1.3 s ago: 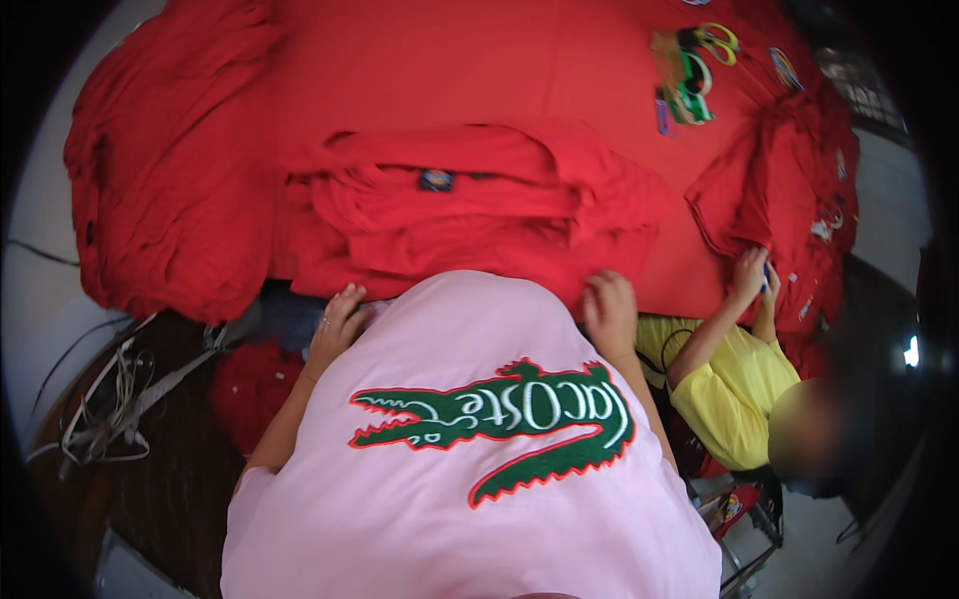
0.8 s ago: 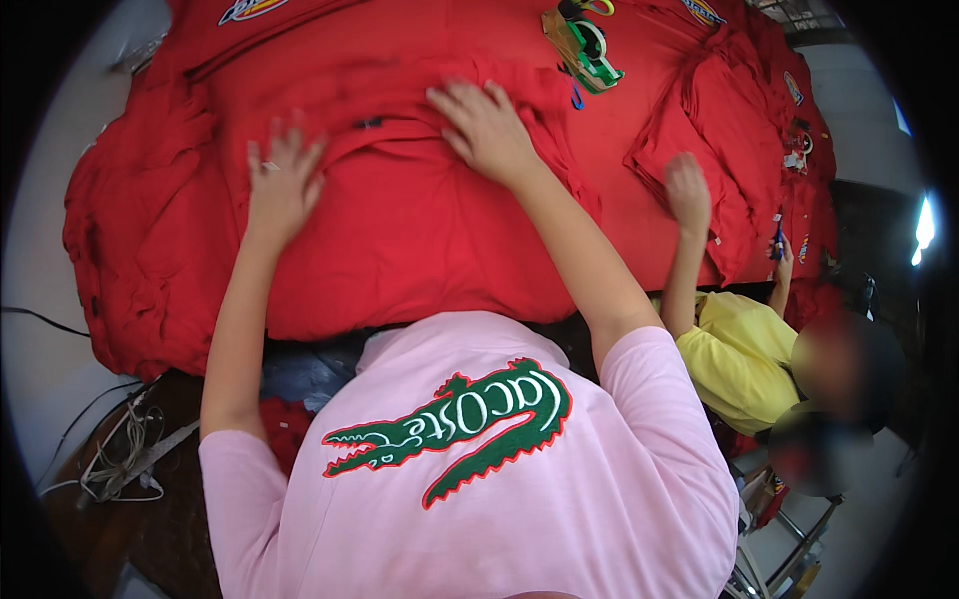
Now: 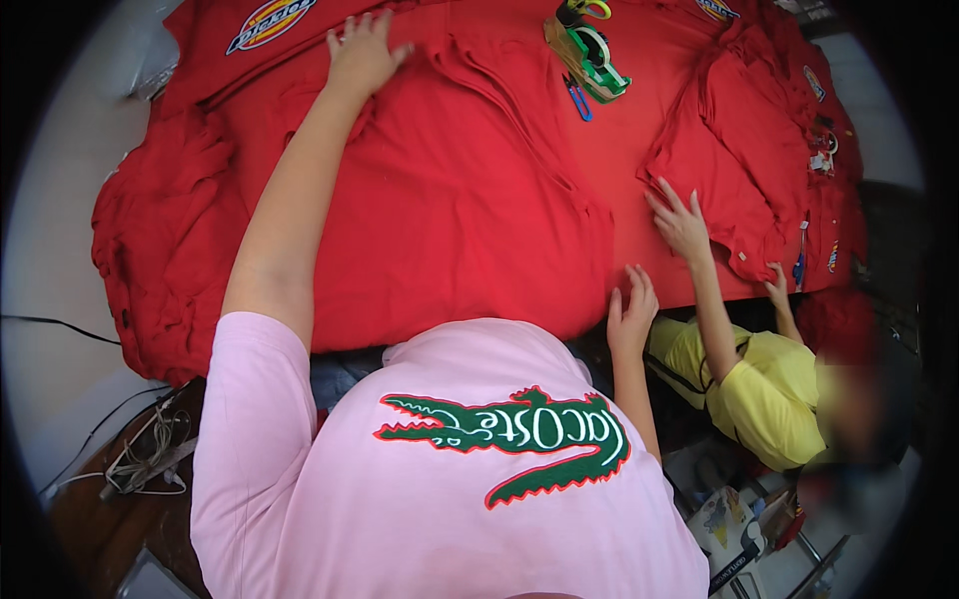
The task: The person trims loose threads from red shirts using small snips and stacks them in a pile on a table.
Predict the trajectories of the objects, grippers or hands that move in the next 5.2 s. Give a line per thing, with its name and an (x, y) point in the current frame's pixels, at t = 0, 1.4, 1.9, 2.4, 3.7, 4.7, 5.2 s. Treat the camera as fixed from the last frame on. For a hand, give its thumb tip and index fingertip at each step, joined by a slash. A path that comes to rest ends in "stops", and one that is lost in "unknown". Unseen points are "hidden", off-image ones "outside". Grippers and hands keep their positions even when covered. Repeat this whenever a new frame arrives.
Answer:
stack of red shirts: (442, 195) (422, 192) (423, 185) (433, 177) stops
left hand: (401, 44)/(390, 18) (411, 55)/(421, 56) (413, 56)/(418, 54) (453, 79)/(463, 67) (467, 65)/(480, 56) (467, 74)/(481, 69) (434, 60)/(439, 56)
right hand: (617, 288)/(630, 266) (511, 227)/(509, 213) (621, 158)/(609, 160) (571, 211)/(579, 196) (561, 201)/(569, 191) (559, 198)/(563, 181) (555, 221)/(563, 214)

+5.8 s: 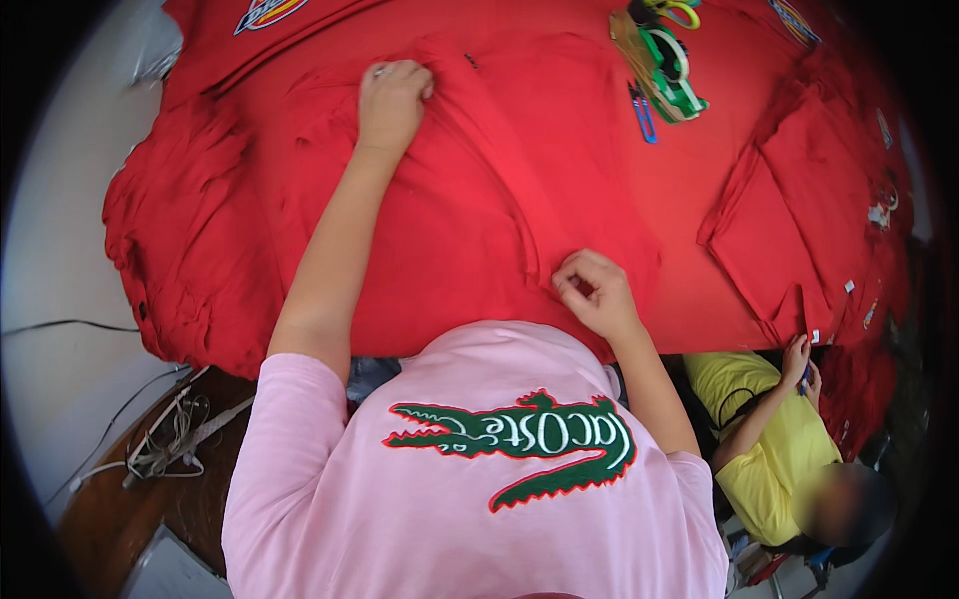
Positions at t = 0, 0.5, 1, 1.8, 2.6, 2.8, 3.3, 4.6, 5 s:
stack of red shirts: (457, 202) (477, 198) (476, 191) (465, 185) (474, 188) (474, 185) (472, 189) (464, 190) (465, 202)
small blue thread snips: (643, 114) (643, 114) (643, 114) hidden (643, 102) (628, 77) (626, 100) (619, 151) (585, 314)
left hand: (416, 84)/(424, 85) (576, 55)/(588, 43) (569, 16)/(567, 21) (564, 21)/(549, 37) (569, 19)/(557, 25) (574, 21)/(561, 25) (564, 13)/(557, 29) (543, 3)/(537, 18) (430, 120)/(410, 123)
right hand: (569, 281)/(570, 276) (632, 252)/(645, 244) (657, 246)/(658, 252) (609, 47)/(609, 42) (640, 96)/(633, 96) (608, 75)/(612, 82) (608, 97)/(615, 97) (572, 143)/(594, 126) (560, 316)/(560, 303)

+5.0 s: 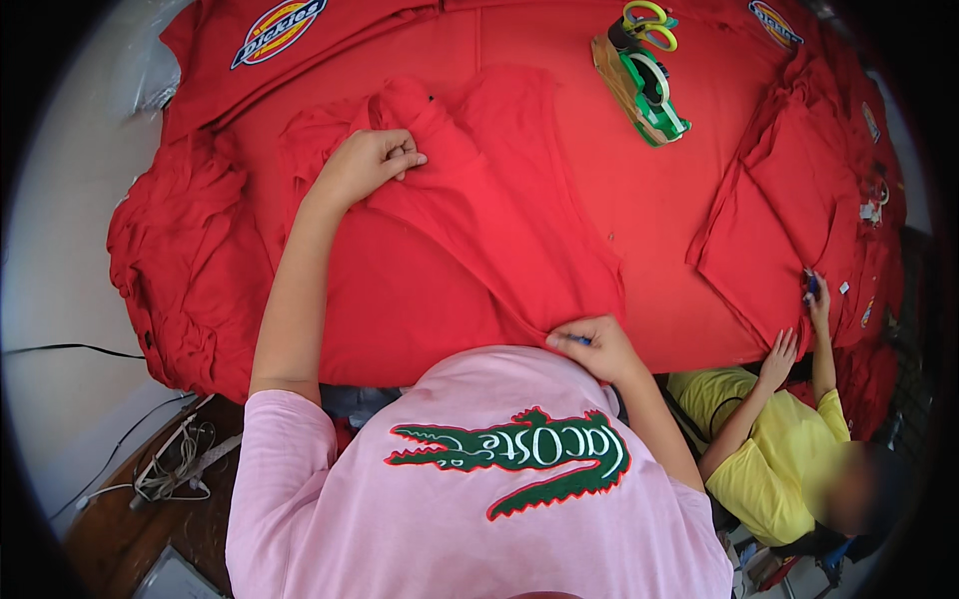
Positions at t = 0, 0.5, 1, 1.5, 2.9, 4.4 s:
stack of red shirts: (457, 237) (462, 230) (468, 225) (437, 250) (440, 237) (429, 256)
small blue thread snips: (578, 340) (626, 276) (635, 291) (568, 339) (615, 302) (585, 288)
left hand: (421, 157)/(403, 160) (531, 76)/(535, 51) (481, 68)/(494, 53) (381, 152)/(376, 146) (495, 52)/(487, 28) (481, 141)/(479, 111)
right hand: (554, 343)/(554, 330) (612, 277)/(625, 263) (611, 281)/(623, 270) (553, 343)/(551, 326) (592, 296)/(607, 299) (565, 300)/(585, 277)

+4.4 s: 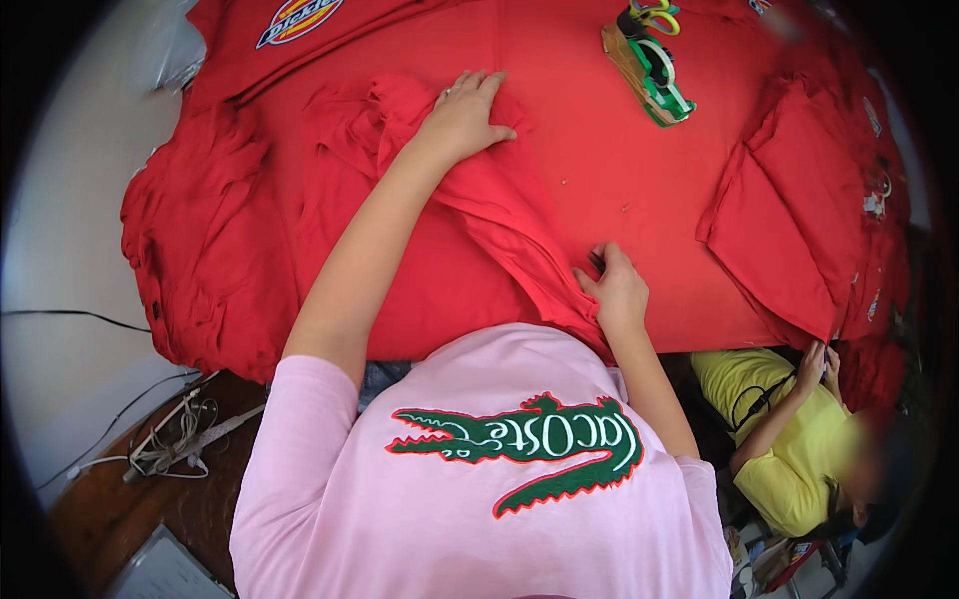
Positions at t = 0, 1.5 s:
small blue thread snips: (599, 264) (587, 313)
left hand: (503, 117)/(502, 89) (379, 202)/(384, 199)
right hand: (580, 275)/(599, 254) (564, 314)/(562, 287)

